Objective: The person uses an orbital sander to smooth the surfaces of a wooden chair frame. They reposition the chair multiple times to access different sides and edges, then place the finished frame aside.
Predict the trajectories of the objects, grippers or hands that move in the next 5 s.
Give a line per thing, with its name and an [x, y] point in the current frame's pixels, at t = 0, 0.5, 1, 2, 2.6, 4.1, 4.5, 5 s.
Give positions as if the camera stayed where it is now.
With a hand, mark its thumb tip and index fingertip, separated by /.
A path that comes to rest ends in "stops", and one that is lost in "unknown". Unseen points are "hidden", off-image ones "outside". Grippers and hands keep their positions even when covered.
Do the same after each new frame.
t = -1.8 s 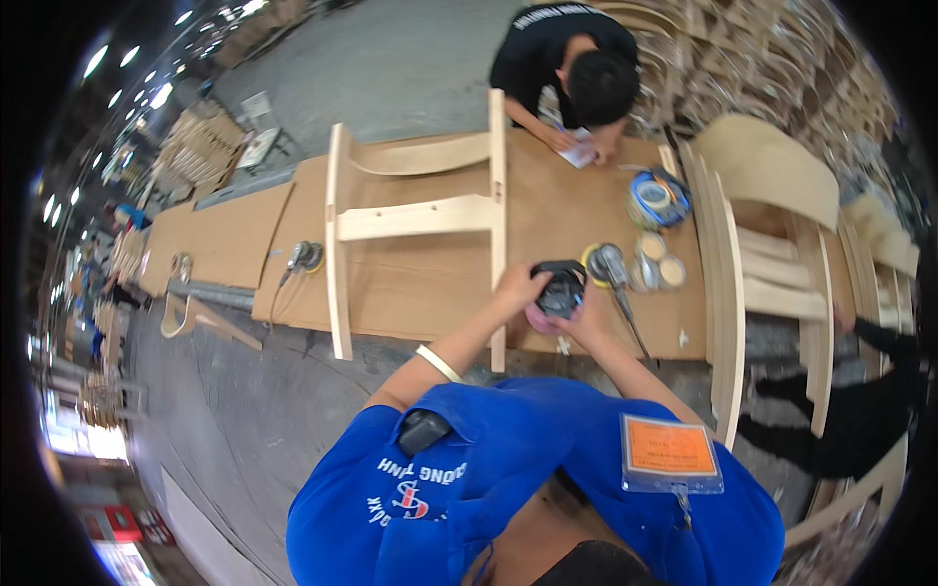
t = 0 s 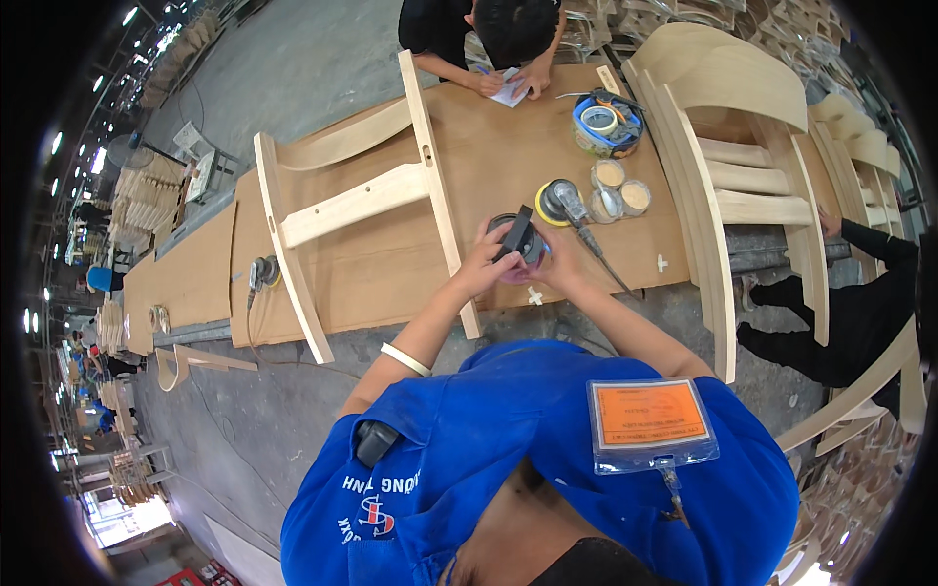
pink insulated jug: [516, 267] [496, 244] [507, 249] stops
black jug lid with handle: [516, 239] [524, 235] [454, 251] [434, 257] [444, 252] [446, 263] stops
blue plastic straw: hidden hidden [747, 234] [558, 213] [487, 215] [514, 221] [529, 216] [531, 214]
left hand: [519, 258]/[520, 261] [522, 234]/[542, 249] [449, 266]/[469, 272] [420, 265]/[446, 274] [429, 257]/[451, 269] [433, 271]/[453, 283] stops
right hand: [518, 276]/[530, 220] [521, 272]/[530, 230] [709, 190]/[702, 194] [584, 185]/[574, 204] [475, 219]/[484, 213] [504, 228]/[516, 225] [514, 227]/[522, 223] [526, 228]/[529, 226]

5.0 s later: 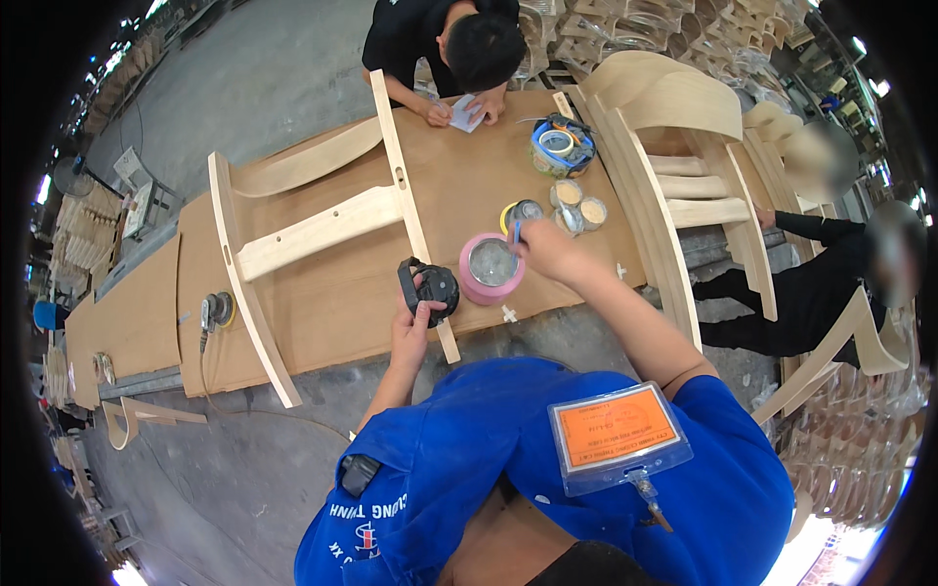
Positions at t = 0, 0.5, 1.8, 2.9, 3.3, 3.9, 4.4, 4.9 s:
black jug lid with handle: [432, 290] [436, 288] [456, 260] [436, 268] [432, 273] [437, 273] stops
blue plastic straw: [516, 233] [513, 247] [524, 240] [493, 247] stops
left hand: [421, 301]/[442, 307] [426, 300]/[445, 306] [466, 272]/[472, 278] [443, 277]/[451, 281] [439, 282]/[449, 286] [443, 284]/[452, 287] stops
right hand: [512, 246]/[513, 245] [509, 261]/[511, 258] [519, 250]/[518, 247] [484, 248]/[486, 243] [485, 246]/[489, 239] stops

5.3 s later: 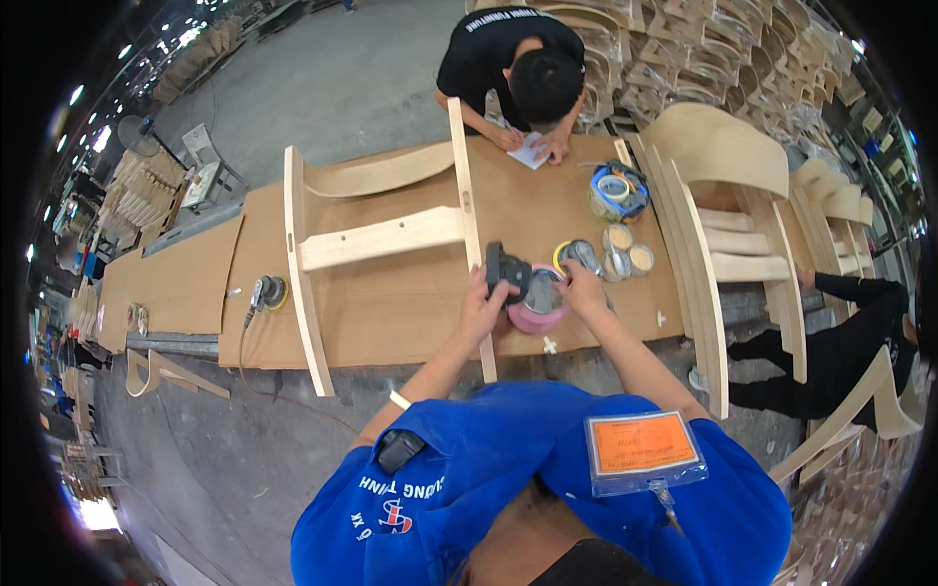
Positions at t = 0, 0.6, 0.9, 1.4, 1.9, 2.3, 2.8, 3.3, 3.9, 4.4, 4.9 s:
pink insulated jug: [538, 300] [538, 300] [538, 300] [538, 300] [552, 310] [534, 310] [535, 312] [532, 312] [534, 316] [527, 315] [527, 320]
black jug lid with handle: [507, 274] [548, 290] [547, 284] [552, 285] [544, 293] [535, 295] [535, 297] [534, 294] [536, 299] [530, 299] [529, 302]
left hand: [503, 281]/[513, 292] [551, 299]/[539, 307] [548, 305]/[547, 301] [550, 319]/[549, 307] [548, 323]/[542, 282] [549, 328]/[520, 276] [548, 333]/[526, 278] [546, 334]/[525, 279] [544, 336]/[526, 278] [540, 337]/[522, 283] [538, 336]/[519, 284]
right hand: [555, 283]/[561, 273] [578, 305]/[581, 298] [572, 295]/[574, 289] [557, 309]/[558, 248] [553, 317]/[542, 267] [541, 327]/[515, 287] [537, 321]/[518, 300] [530, 318]/[519, 288] [545, 326]/[515, 306] [528, 324]/[515, 291] [532, 322]/[513, 293]

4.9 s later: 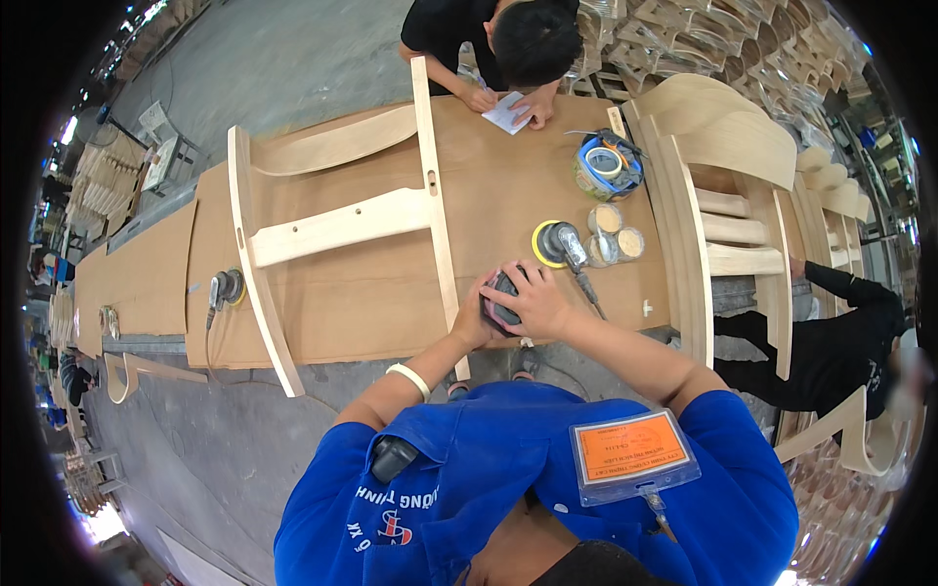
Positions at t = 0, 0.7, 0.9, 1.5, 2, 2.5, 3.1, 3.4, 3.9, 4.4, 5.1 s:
pink insulated jug: [503, 312] [504, 318] [510, 314] [522, 341] [576, 420] [567, 362] hidden hidden hidden hidden [582, 343]
black jug lid with handle: [504, 300] [503, 310] [514, 304] [540, 337] [625, 435] [576, 356] hidden hidden hidden hidden [588, 342]
left hand: [515, 330]/[494, 272] [510, 304]/[500, 262] [498, 301]/[482, 267] [511, 339]/[510, 287] [524, 419]/[523, 389] [469, 457]/[454, 428] [462, 438]/[441, 412] [461, 435]/[442, 409] [458, 437]/[440, 411] [408, 431]/[400, 428] [412, 466]/[407, 465]
right hand: [508, 321]/[486, 291] [515, 312]/[516, 274] [536, 273]/[540, 272] [557, 285]/[556, 294] [557, 409]/[554, 414] [557, 369]/[560, 366] [575, 300]/[575, 302] [576, 307]/[576, 310] [572, 369]/[572, 373] [507, 424]/[506, 414] unknown

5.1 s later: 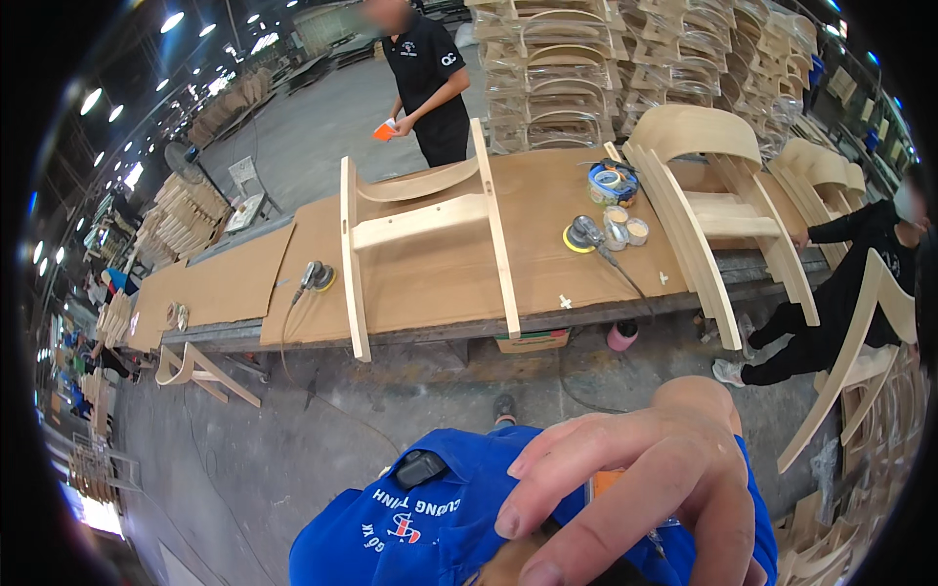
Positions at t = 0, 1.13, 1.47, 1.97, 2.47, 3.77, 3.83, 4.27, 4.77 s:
orbital sander with bright yellow pad: [583, 234] [583, 234] [583, 234] [583, 234] [583, 234] [486, 167] [482, 158] [474, 135] [524, 222]
left hand: [460, 456]/[454, 460] [446, 319]/[438, 307] [470, 38]/[470, 38] [456, 182]/[451, 187] [445, 206]/[441, 212] [412, 222]/[409, 230] [413, 222]/[409, 230] [415, 220]/[411, 229] [331, 133]/[314, 125]
right hand: [752, 569]/outside [590, 414]/[598, 411] [658, 415]/[653, 416] [578, 383]/[579, 387] [590, 271]/[604, 247] [488, 174]/[487, 151] [483, 161]/[483, 138] [473, 136]/[476, 115] [524, 226]/[529, 199]

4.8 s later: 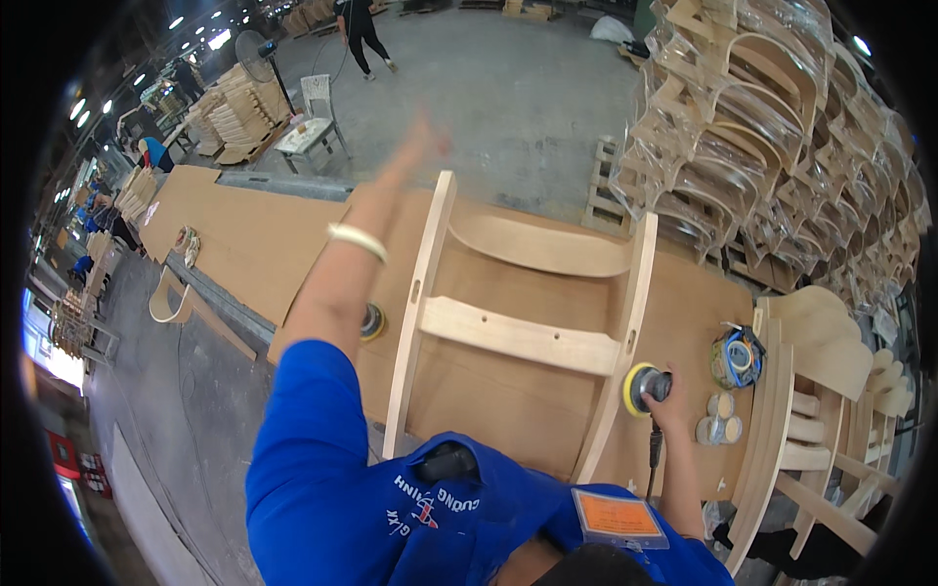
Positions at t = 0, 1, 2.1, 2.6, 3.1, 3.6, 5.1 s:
wooden chair frame: [520, 335] [518, 335] [530, 346] [498, 421] [420, 447] [415, 421] [573, 423]
left hand: [447, 124]/[426, 99] [433, 282]/[423, 287] [361, 286]/[354, 271] [307, 304]/[296, 276] [281, 317]/[278, 294] [307, 364]/[291, 336] [428, 495]/[388, 428]
right hand: [646, 396]/[669, 365] [626, 327]/[637, 323] [700, 352]/[712, 344] [703, 384]/[719, 367] [707, 390]/[720, 376] [723, 323]/[732, 308] [708, 318]/[713, 313]

